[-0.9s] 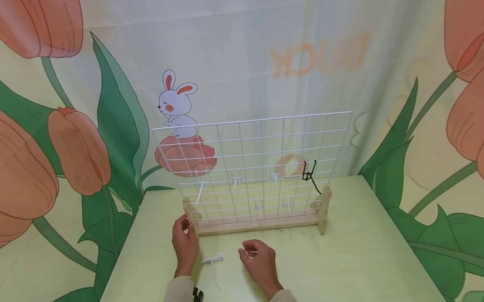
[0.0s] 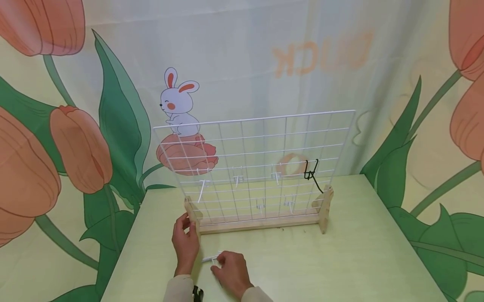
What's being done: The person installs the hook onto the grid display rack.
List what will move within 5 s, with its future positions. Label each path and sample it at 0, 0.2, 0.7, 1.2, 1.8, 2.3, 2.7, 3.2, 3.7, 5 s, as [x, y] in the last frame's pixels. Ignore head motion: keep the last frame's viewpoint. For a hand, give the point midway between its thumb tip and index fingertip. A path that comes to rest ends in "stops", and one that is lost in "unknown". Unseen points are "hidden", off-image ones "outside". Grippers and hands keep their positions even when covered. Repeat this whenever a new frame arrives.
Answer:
white metal hook: [212, 259] [211, 259] [212, 260] [219, 259] [225, 257] [226, 257] [229, 256] [232, 246] [232, 228] [223, 206]
right hand: [217, 255] [216, 255] [218, 256] [226, 254] [232, 249] [233, 247] [234, 243] [236, 234] [236, 221] [227, 205]

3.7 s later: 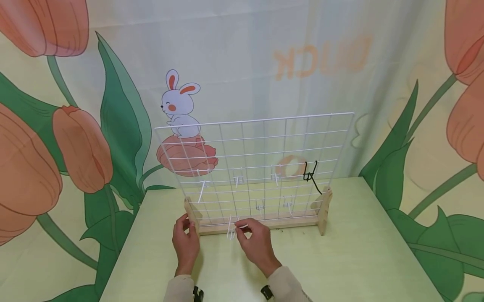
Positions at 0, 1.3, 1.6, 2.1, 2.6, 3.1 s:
white metal hook: [231, 228] [223, 206] [224, 208] [226, 211] [228, 212] hidden
right hand: [236, 221] [226, 206] [226, 208] [226, 212] [227, 215] unknown

